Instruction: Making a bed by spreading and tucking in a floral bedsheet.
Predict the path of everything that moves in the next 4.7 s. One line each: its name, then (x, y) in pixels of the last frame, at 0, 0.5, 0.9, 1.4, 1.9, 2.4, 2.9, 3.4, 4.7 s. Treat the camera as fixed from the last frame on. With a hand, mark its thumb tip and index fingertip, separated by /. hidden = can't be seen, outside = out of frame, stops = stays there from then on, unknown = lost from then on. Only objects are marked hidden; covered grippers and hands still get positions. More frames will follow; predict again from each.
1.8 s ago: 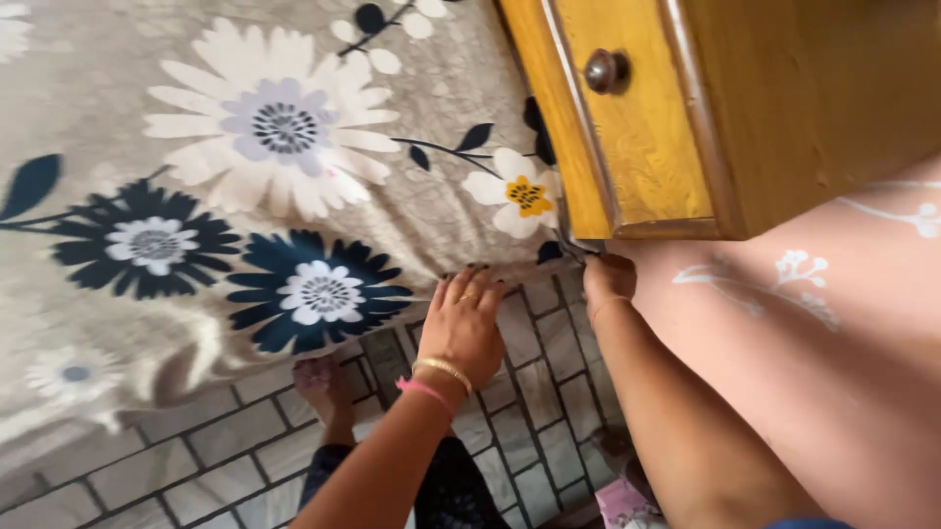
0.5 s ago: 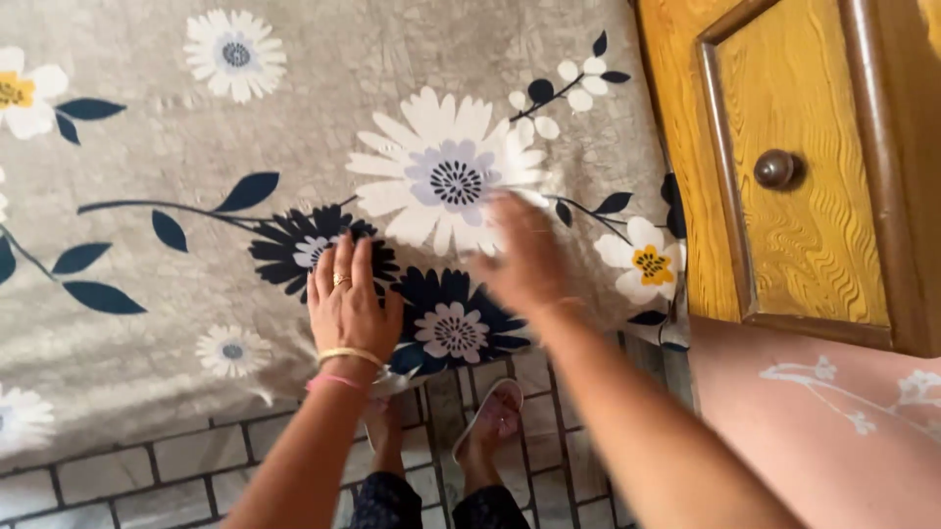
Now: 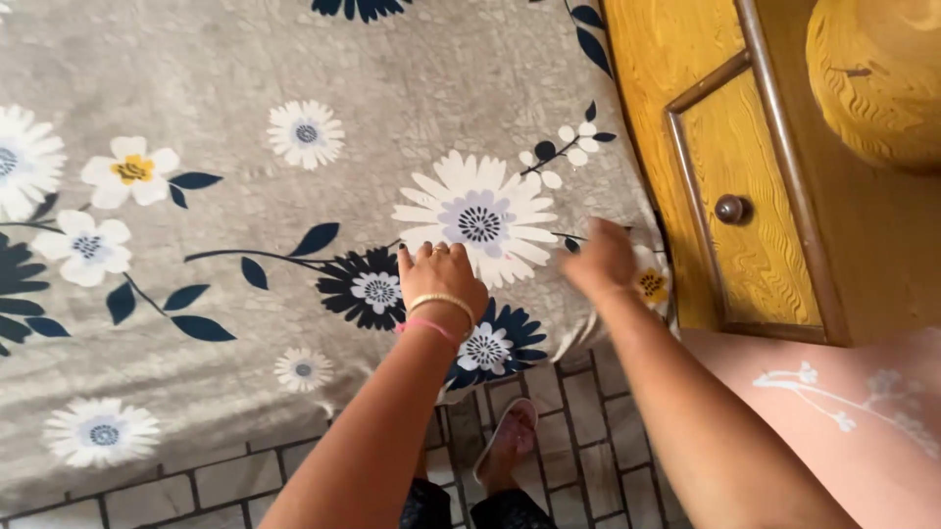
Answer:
grey floral bedsheet: (309, 235) outside outside hidden hidden outside outside (357, 197) (456, 252)
left hand: (466, 276)/(451, 253) (332, 102)/(323, 74) outside outside outside outside (273, 49)/(267, 18) (489, 300)/(485, 280) (500, 384)/(490, 365)
right hand: (553, 252)/(586, 230) (380, 155)/(357, 20) outside outside outside outside (296, 78)/outside (493, 303)/(493, 262) (603, 309)/(605, 308)

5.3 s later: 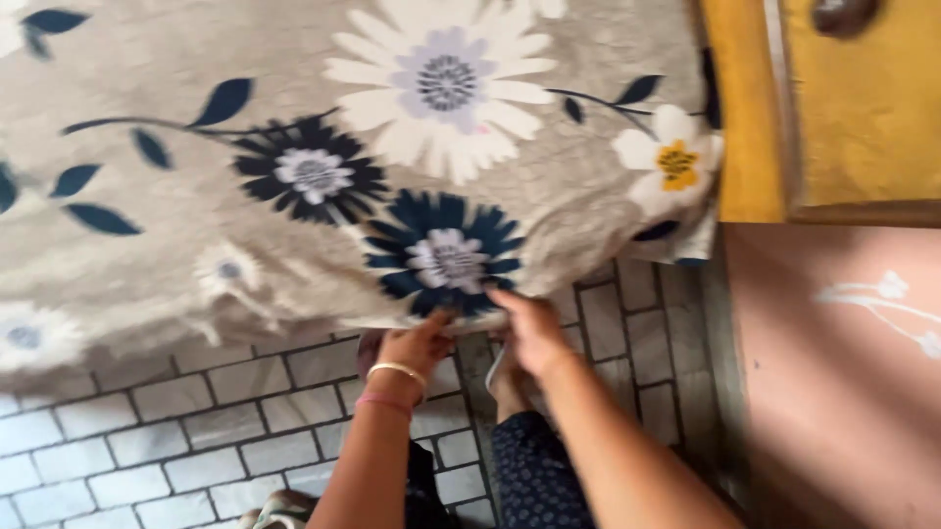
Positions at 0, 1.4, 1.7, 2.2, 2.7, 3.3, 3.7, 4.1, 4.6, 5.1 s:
grey floral bedsheet: (353, 162) (457, 169) (438, 150) (463, 149) (459, 128) (420, 125) (418, 124) (386, 137) (451, 152) (460, 127)
left hand: (438, 313)/(433, 320) (517, 338)/(514, 288) (545, 306)/(531, 281) (509, 263)/(521, 260) (530, 269)/(525, 240) (566, 299)/(536, 268) (528, 211)/(537, 177) (496, 274)/(505, 263) (495, 205)/(510, 213) (570, 278)/(525, 219)
right hand: (493, 289)/(496, 279) (650, 226)/(647, 229) (672, 225)/(718, 232) (619, 160)/(668, 193) (700, 120)/(667, 113) (677, 170)/(668, 169) (632, 181)/(663, 129) (629, 243)/(632, 229) (643, 160)/(638, 150) (604, 99)/(686, 48)

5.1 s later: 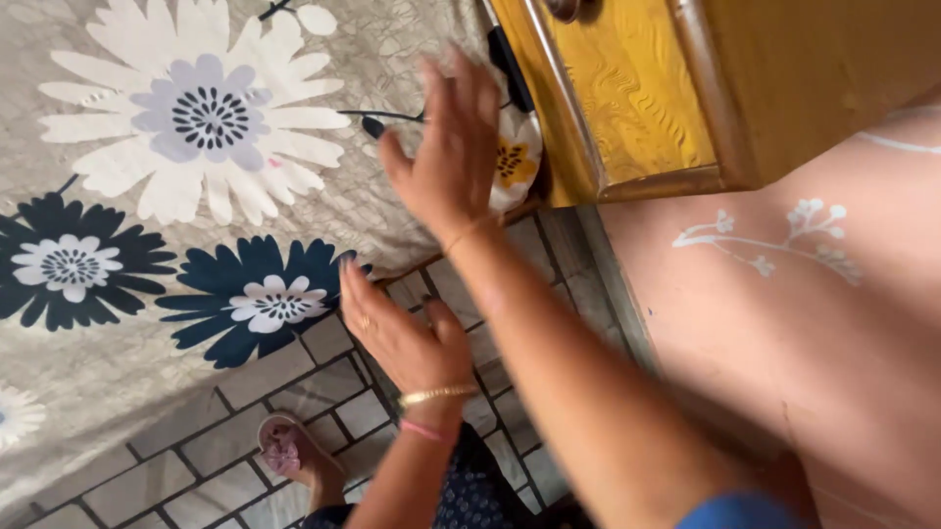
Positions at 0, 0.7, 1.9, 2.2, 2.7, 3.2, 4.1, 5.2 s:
grey floral bedsheet: (235, 176) (150, 203) outside (15, 310) (3, 309) outside (1, 273) (213, 191)
left hand: (422, 307)/(350, 260) (408, 344)/(395, 268) (61, 464)/(85, 468) (69, 446)/(84, 456) (40, 421)/(70, 404) outside/(5, 392) outside/(43, 414) (334, 207)/(298, 151)
right hand: (407, 108)/(469, 41) (451, 166)/(511, 87) (92, 447)/(127, 435) (74, 455)/(153, 400) outside/(14, 396) (52, 387)/(47, 374) (176, 355)/(209, 337) (458, 149)/(470, 137)

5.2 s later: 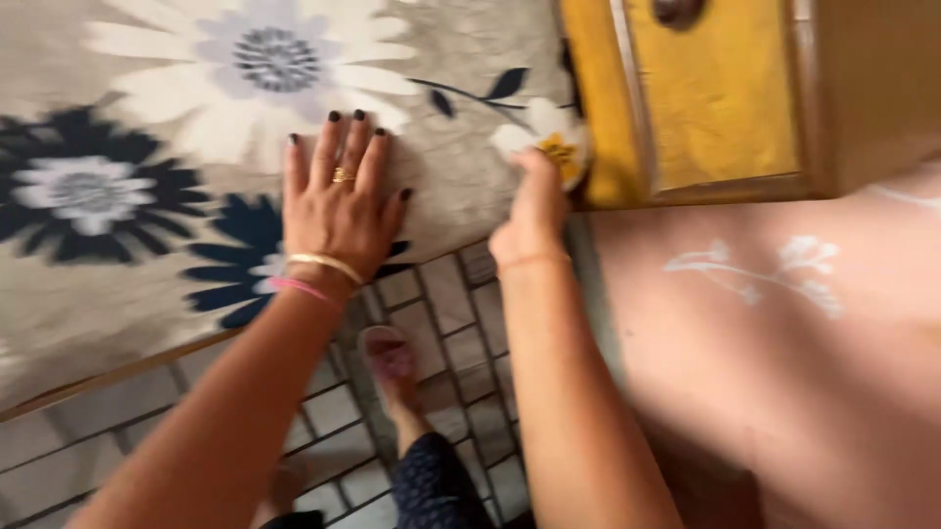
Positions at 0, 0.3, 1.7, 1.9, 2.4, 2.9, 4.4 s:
grey floral bedsheet: (265, 154) (301, 153) outside outside outside outside outside
left hand: (396, 189)/(372, 127) (491, 235)/(487, 166) outside outside outside outside outside
right hand: (520, 152)/(525, 144) (536, 137)/(543, 142) outside outside outside outside outside

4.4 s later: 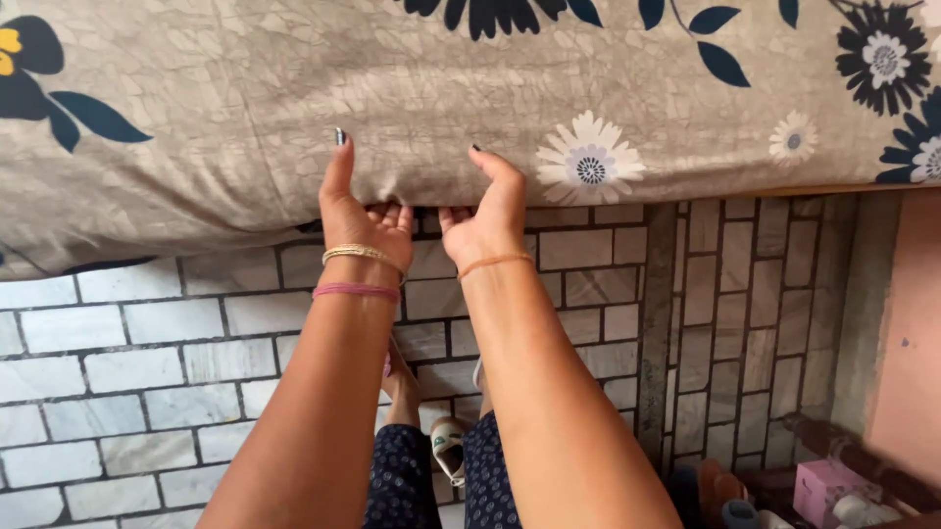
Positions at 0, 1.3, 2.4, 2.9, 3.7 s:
grey floral bedsheet: (426, 110) (300, 78) (66, 101) outside outside
left hand: (345, 150)/(364, 176) (274, 284)/(268, 283) (111, 308)/(120, 299) outside outside
right hand: (478, 156)/(477, 155) (334, 254)/(339, 248) (116, 314)/(116, 307) (91, 317)/(94, 316) outside

